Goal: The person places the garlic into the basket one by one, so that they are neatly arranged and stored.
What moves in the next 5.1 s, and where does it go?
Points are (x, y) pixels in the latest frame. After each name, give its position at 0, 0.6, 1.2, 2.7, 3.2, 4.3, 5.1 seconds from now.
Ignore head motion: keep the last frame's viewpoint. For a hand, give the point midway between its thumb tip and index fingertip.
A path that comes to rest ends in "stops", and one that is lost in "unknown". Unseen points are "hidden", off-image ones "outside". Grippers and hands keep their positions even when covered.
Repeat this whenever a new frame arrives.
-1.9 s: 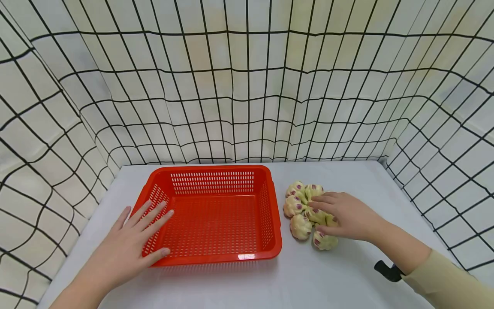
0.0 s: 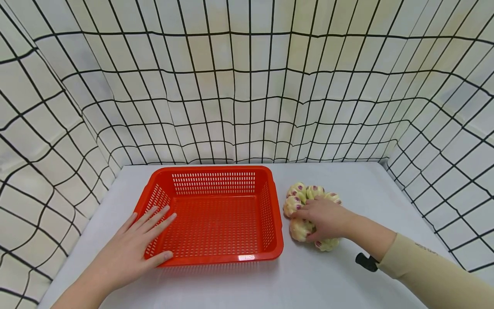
garlic bulb: (301, 228) (298, 211) (284, 202) (245, 210) (243, 222) (247, 222) (250, 222)
right hand: (288, 229) (289, 212) (274, 203) (234, 211) (232, 227) (235, 226) (243, 215)

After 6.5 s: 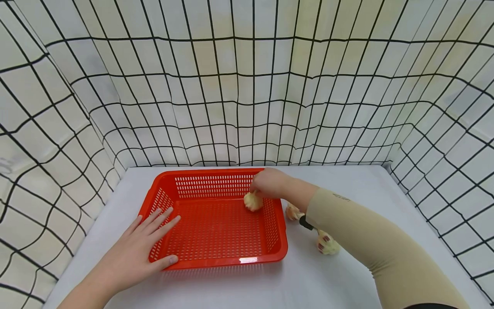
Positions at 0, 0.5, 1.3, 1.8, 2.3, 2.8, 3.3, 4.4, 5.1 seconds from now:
right hand: (246, 194) (246, 191) (252, 188) (276, 199) (285, 206) (284, 210) (285, 213) (280, 214) (281, 220)

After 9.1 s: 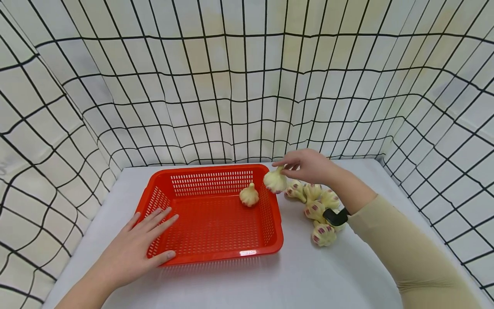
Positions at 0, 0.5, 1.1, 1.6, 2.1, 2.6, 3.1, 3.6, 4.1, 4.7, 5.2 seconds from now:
garlic bulb: (275, 181) (256, 187) (251, 206) (252, 214) (251, 214) (245, 216) stops
right hand: (267, 171) (248, 178) (239, 198) (240, 205) (240, 205) (241, 202) (249, 198) (272, 200) (299, 217) (311, 232) (306, 235)

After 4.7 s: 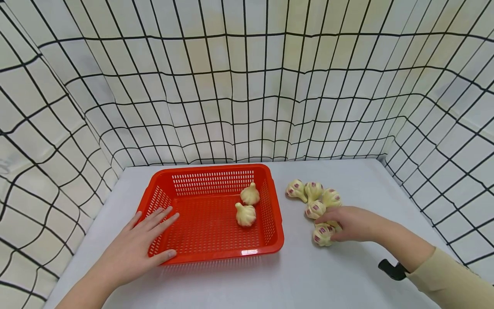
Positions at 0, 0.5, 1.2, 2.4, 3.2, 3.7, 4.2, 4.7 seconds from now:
garlic bulb: (324, 234) (317, 237) (304, 237) stops
right hand: (312, 231) (307, 235) (293, 234) (294, 237) (288, 239) (288, 240) (288, 239) (293, 236)

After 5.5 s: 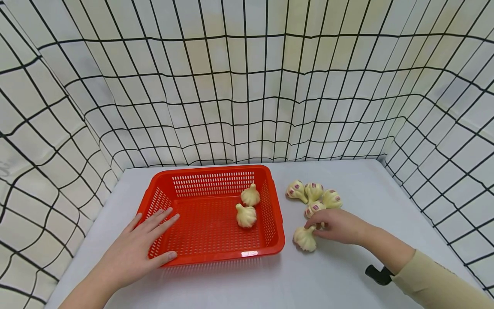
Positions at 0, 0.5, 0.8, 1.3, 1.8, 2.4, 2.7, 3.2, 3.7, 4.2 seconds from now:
garlic bulb: (305, 239) (304, 233) (304, 220) (296, 200) (270, 197) (254, 217) (253, 228) (255, 237) stops
right hand: (299, 233) (297, 226) (297, 213) (289, 195) (263, 190) (244, 206) (242, 218) (245, 229) (243, 229) (247, 217)

